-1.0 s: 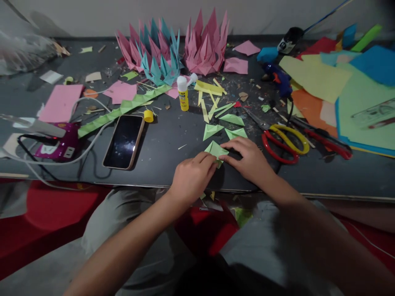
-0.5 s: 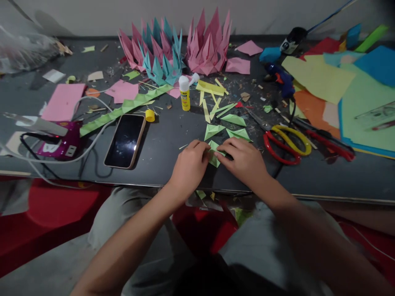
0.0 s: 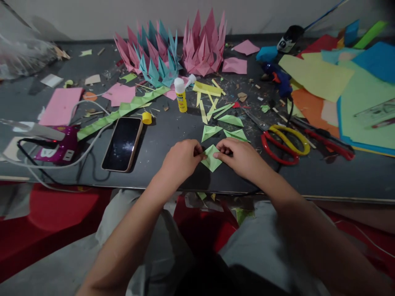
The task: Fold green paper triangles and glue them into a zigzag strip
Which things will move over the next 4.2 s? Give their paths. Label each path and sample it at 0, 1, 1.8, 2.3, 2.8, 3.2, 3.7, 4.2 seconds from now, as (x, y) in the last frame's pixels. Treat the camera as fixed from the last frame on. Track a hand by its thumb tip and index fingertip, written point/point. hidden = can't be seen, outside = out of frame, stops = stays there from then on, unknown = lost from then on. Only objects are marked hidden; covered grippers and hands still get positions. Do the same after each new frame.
green folded paper triangle: (212, 158) (214, 163) (216, 169) (216, 171) (214, 163) stops
left hand: (203, 157)/(200, 157) (202, 164)/(208, 161) (210, 172)/(215, 169) (212, 171)/(215, 169) (212, 160)/(215, 162) (220, 167)/(223, 160) (220, 165)/(221, 161) (217, 161)/(221, 157)
right hand: (215, 155)/(218, 154) (228, 165)/(216, 164) (222, 172)/(214, 164) (220, 174)/(214, 167) (222, 170)/(220, 169) (224, 162)/(223, 165) (223, 164)/(221, 163) (225, 163)/(219, 159)

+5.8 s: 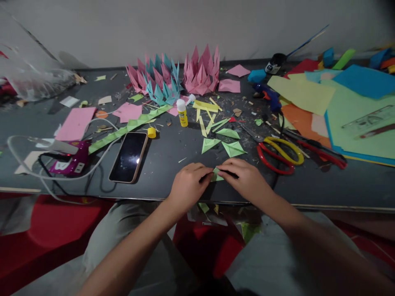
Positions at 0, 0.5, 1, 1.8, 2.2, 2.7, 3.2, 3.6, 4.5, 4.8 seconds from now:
green folded paper triangle: (217, 174) (216, 174) (215, 174) (216, 173) (215, 168) (209, 168) (207, 166) (208, 167) stops
green zigzag paper strip: (130, 126) (130, 126) (130, 126) (130, 126) (130, 126) (130, 126) (106, 133) (90, 136) (153, 158) (156, 159)
yellow glue stick: (183, 113) (183, 113) (183, 113) (183, 113) (183, 113) (183, 113) (183, 113) (183, 113) (173, 119) (179, 112)
left hand: (211, 175)/(214, 172) (209, 175)/(213, 176) (209, 179)/(215, 180) (205, 187)/(214, 179) (216, 197)/(216, 175) (158, 142)/(162, 136) (156, 109)/(152, 103) (127, 98)/(131, 89) (188, 171)/(195, 165) (191, 173)/(194, 170)
right hand: (220, 172)/(215, 169) (221, 172)/(217, 174) (228, 178)/(218, 179) (232, 180)/(221, 180) (228, 178)/(218, 174) (223, 171)/(213, 170) (222, 169)/(213, 169) (224, 170)/(215, 171) (181, 116)/(182, 109) (184, 112)/(186, 106)

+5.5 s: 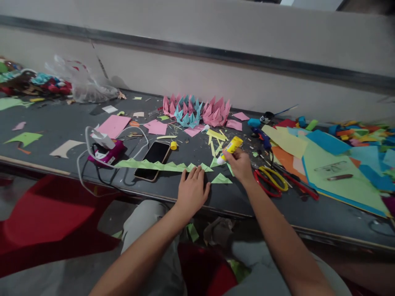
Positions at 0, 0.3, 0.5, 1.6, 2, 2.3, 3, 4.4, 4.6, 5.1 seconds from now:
yellow glue stick: (230, 150) (212, 159) (211, 160) (212, 160) (215, 156) (234, 152) (227, 153) (230, 149) (216, 135) (209, 138)
left hand: (208, 182)/(205, 170) (209, 182)/(205, 171) (210, 183)/(205, 170) (210, 182)/(207, 171) (210, 181)/(207, 171) (201, 169)/(203, 169) (202, 167)/(203, 169) (198, 175)/(200, 177) stops
right hand: (222, 153)/(221, 154) (207, 164)/(209, 164) (206, 165)/(208, 164) (207, 163)/(210, 163) (211, 160)/(215, 161) (229, 150)/(228, 156) (220, 153)/(219, 157) (228, 151)/(226, 141) (218, 146)/(211, 132) (209, 148)/(204, 137)

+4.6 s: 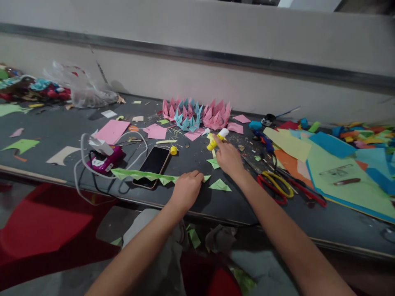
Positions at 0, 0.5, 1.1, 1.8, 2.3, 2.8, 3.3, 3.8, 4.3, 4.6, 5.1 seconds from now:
green folded paper triangle: (220, 186) (220, 186) (219, 186) (226, 187) (228, 185) (228, 186) stops
green zigzag paper strip: (160, 178) (159, 178) (162, 175) (178, 169) (183, 173) (182, 176) (181, 178) stops
yellow glue stick: (217, 139) (210, 142) stops
left hand: (199, 181)/(201, 183) (199, 182)/(202, 183) (202, 180)/(206, 179) (214, 175)/(221, 173) (215, 178)/(224, 178) (217, 180)/(224, 179) (218, 183)/(223, 182) stops
right hand: (219, 151)/(212, 136) (210, 152)/(205, 141) (224, 183)/(223, 183) (232, 186)/(233, 190) (233, 185)/(233, 189) (230, 185)/(236, 191) (226, 185)/(230, 189) stops

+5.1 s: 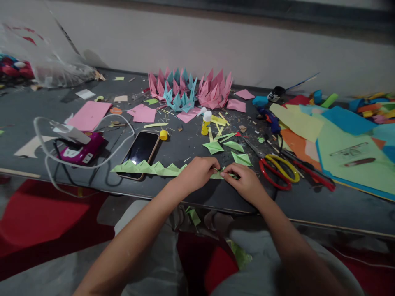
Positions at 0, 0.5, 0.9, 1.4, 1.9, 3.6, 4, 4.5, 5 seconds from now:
green folded paper triangle: (221, 174) (221, 175) (220, 175) (223, 176) (222, 174) (233, 173) (233, 173) (230, 175) (217, 169)
green zigzag paper strip: (170, 170) (170, 171) (170, 169) (169, 172) (169, 172) (183, 170) (183, 170) (173, 170) (156, 174)
left hand: (213, 170)/(219, 171) (213, 170)/(219, 171) (213, 170)/(218, 171) (214, 173)/(218, 174) (218, 184)/(218, 181) (228, 201)/(228, 201) (222, 197)/(223, 202) (230, 178)/(229, 173) (214, 168)/(213, 171)
right hand: (222, 173)/(225, 177) (222, 173)/(226, 178) (222, 173)/(225, 177) (222, 172)/(224, 174) (220, 169)/(221, 170) (371, 279)/outside (263, 164)/(255, 163) (244, 165)/(237, 165) (230, 149)/(214, 140)

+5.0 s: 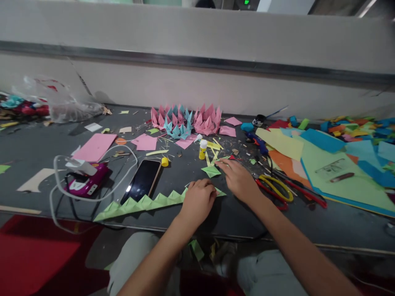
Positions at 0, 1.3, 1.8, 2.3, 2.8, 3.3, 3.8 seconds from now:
green zigzag paper strip: (160, 201) (156, 201) (155, 202) (156, 201) (157, 204) (157, 206) (155, 207)
yellow glue stick: (202, 150) (218, 179) (219, 179) (241, 171) (222, 182) (231, 176) (236, 176)
left hand: (216, 193)/(215, 196) (214, 196)/(213, 194) (215, 196)/(213, 193) (212, 195)/(211, 190) (212, 204)/(215, 204) (212, 204)/(213, 207) (210, 203)/(211, 208)
right hand: (228, 173)/(213, 165) (214, 187)/(221, 187) (216, 187)/(224, 188) (237, 172)/(238, 174) (218, 187)/(219, 185) (222, 181)/(230, 183) (227, 178)/(230, 178)

